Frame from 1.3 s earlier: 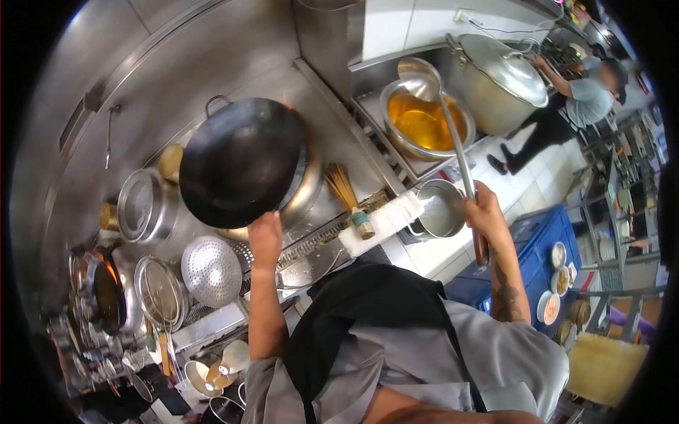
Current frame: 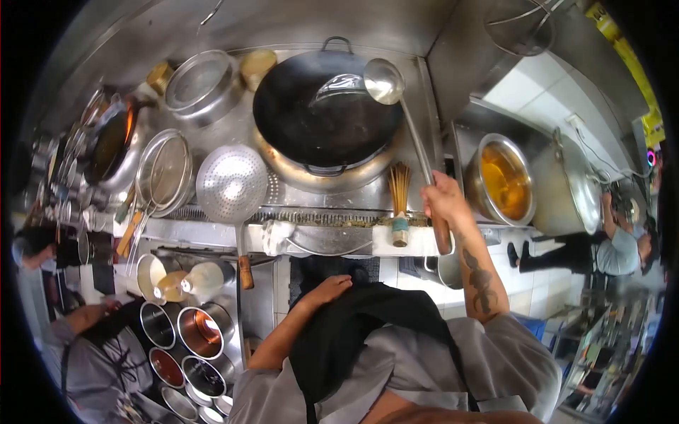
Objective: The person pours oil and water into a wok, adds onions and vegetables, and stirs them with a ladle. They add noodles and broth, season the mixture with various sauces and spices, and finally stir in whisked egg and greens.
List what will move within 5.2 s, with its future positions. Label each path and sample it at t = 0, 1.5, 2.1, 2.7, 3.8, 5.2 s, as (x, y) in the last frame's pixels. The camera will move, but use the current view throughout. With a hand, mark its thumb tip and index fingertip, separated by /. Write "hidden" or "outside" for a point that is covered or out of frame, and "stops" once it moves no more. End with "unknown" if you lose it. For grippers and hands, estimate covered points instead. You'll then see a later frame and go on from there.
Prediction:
long steel ladle with wooden handle: (416, 143) (399, 205) (368, 225) (308, 368) outside outside
left hand: (351, 283)/(351, 278) (317, 331)/(309, 323) outside outside outside outside
right hand: (424, 189)/(420, 181) (434, 239)/(421, 233) (391, 233)/(373, 236) (381, 377)/(358, 368) outside outside

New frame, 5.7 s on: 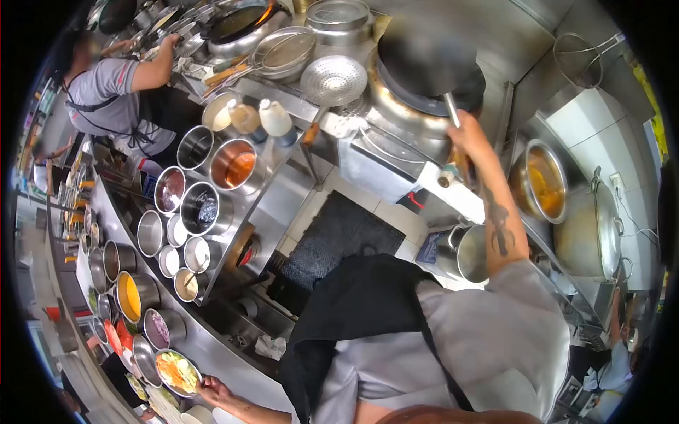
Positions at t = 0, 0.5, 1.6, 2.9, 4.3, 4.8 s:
long steel ladle with wooden handle: (451, 108) (466, 114) (459, 95) (471, 100) (467, 96) (470, 83)
shallow steel ingredient bowl: (178, 372) (189, 297) (312, 126) (362, 113) (363, 79) (409, 36)
portion of noodles and chopped vegetables: (178, 372) (189, 297) (308, 132) (351, 120) (351, 91) (397, 46)
left hand: (194, 379)/(198, 379) (206, 320)/(210, 318) (298, 158)/(297, 152) (348, 139)/(345, 134) (346, 101)/(344, 100) (386, 46)/(384, 48)
right hand: (450, 128)/(450, 120) (468, 124)/(469, 122) (465, 121)/(466, 119) (478, 126)/(479, 128) (469, 123)/(472, 124) (472, 111)/(469, 115)

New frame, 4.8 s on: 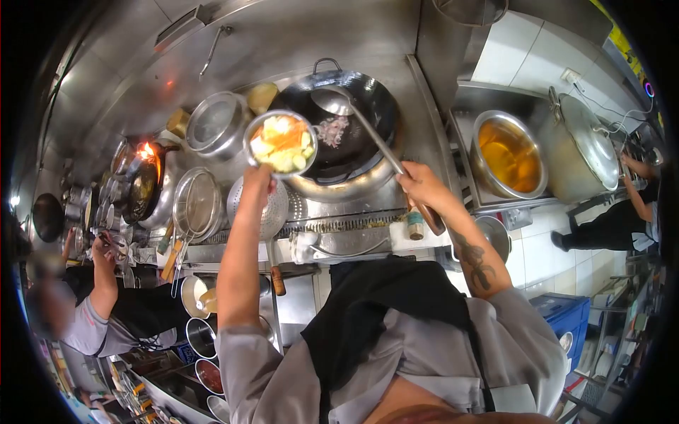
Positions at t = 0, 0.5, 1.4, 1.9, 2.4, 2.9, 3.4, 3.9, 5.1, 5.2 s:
black wok: (339, 125) (339, 125) (339, 125) (339, 125) (339, 125) (339, 125) (339, 125) (339, 125) (324, 124) (323, 123)
long steel ladle with wooden handle: (378, 142) (384, 136) (395, 129) (295, 263) (260, 352) (260, 357) (255, 371) (257, 310) (357, 107) (320, 94)
shallow steel ingredient bowl: (280, 143) (298, 101) (280, 99) (233, 296) outside outside outside outside hidden hidden
portion of noodles and chopped vegetables: (281, 143) (323, 120) (329, 131) (329, 131) (329, 131) (329, 131) (329, 131) (329, 131) (323, 127) (319, 127)
left hand: (270, 166)/(271, 167) (295, 113)/(283, 97) (275, 120)/(271, 119) (252, 302)/(250, 297) outside outside outside/(326, 419) (318, 391)/(319, 384) (343, 181)/(340, 180) (340, 180)/(336, 175)
right hand: (399, 178)/(400, 181) (399, 168)/(396, 174) (432, 192)/(415, 178) (392, 281)/(368, 277) (311, 346)/(298, 341) (290, 358)/(284, 351) (278, 369)/(277, 369) (317, 306)/(294, 315) (376, 151)/(378, 135) (340, 129)/(338, 120)

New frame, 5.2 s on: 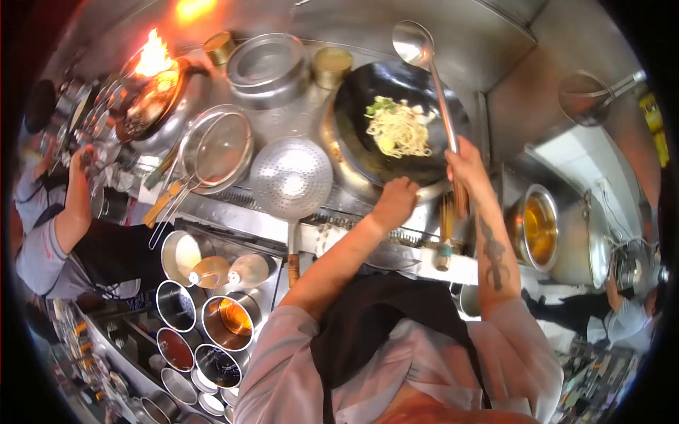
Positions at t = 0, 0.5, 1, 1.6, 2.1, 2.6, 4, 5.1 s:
black wok: (401, 124) (408, 124) (408, 124) (408, 124) (408, 124) (412, 129) (404, 118) (427, 135)
long steel ladle with wooden handle: (441, 106) (296, 61) (279, 67) (445, 127) (498, 159) (481, 174) (295, 53) (464, 186)
portion of noodles and chopped vegetables: (399, 127) (405, 125) (405, 125) (405, 125) (405, 125) (412, 136) (387, 123) (411, 143)
left hand: (417, 198)/(415, 191) (312, 301)/(312, 295) (305, 342)/(305, 346) (297, 317)/(295, 322) (440, 227)/(441, 213) (425, 199)/(420, 195) (297, 332)/(297, 336) (430, 205)/(426, 196)
right hand: (447, 151)/(445, 141) (296, 77)/(299, 80) (294, 57)/(296, 59) (466, 142)/(447, 140) (495, 216)/(500, 196) (474, 223)/(474, 212) (320, 47)/(307, 50) (477, 226)/(475, 225)

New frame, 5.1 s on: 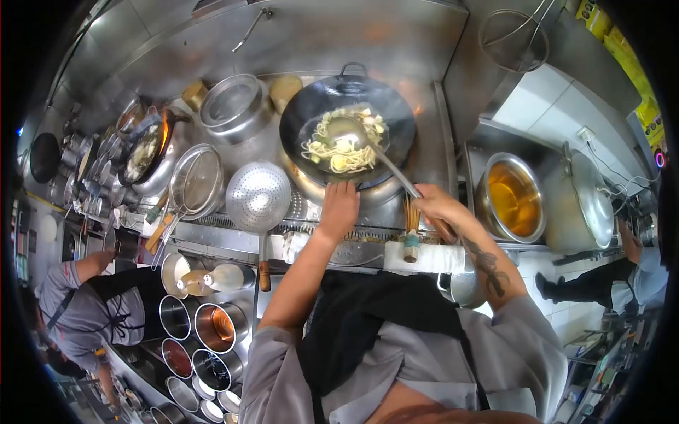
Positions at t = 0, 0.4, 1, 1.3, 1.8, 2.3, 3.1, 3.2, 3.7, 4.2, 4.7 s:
long steel ladle with wooden handle: (390, 167) (396, 169) (392, 174) (389, 162) (398, 172) (408, 155) (328, 201) (320, 211) (313, 200) (309, 187) (260, 233)
small metal seasoning spoon: hidden hidden hidden hidden hidden hidden (235, 419) (232, 422) (224, 416) outside outside
left hand: (358, 193)/(354, 186) (368, 189)/(361, 193) (366, 191)/(360, 193) (365, 187)/(359, 189) (359, 189)/(354, 190) (342, 258)/(335, 248) outside outside (226, 419)/(225, 419) outside outside
right hand: (414, 203)/(413, 203) (418, 206)/(415, 199) (424, 219)/(422, 209) (398, 199)/(402, 192) (408, 217)/(411, 212) (421, 195)/(422, 194) (342, 236)/(347, 240) (333, 244)/(338, 248) (331, 235)/(335, 238) (335, 228)/(337, 229) (296, 270)/(303, 270)

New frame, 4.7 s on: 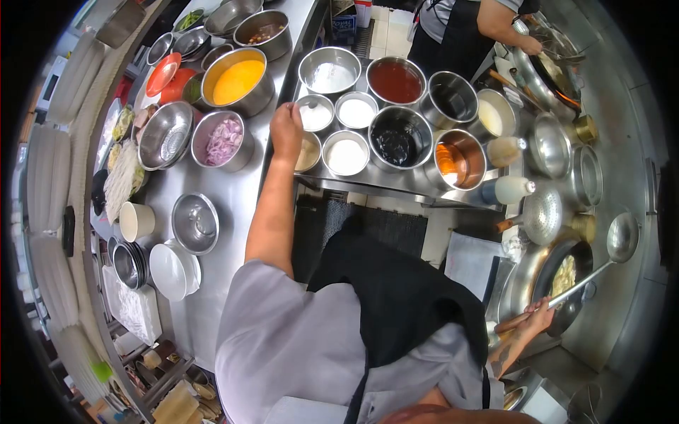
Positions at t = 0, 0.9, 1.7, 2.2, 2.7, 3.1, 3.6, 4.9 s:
long steel ladle with wooden handle: (581, 284) (572, 269) (529, 194) (421, 148) (396, 139) (397, 135) (398, 138) (388, 190)
small metal seasoning spoon: (307, 105) (309, 104) (308, 116) (272, 109) (285, 141) (296, 146) (295, 148) (264, 140)
left hand: (296, 107)/(295, 107) (303, 102)/(301, 104) (290, 113)/(289, 115) (267, 106)/(273, 109) (277, 144)/(276, 144) (288, 143)/(287, 145) (286, 148)/(285, 148) (251, 145)/(252, 146)
right hand: (549, 297)/(545, 300) (530, 294)/(533, 291) (494, 268)/(496, 261) (431, 210)/(425, 195) (422, 202)/(413, 189) (428, 209)/(418, 194) (429, 212)/(419, 197) (422, 242)/(410, 230)

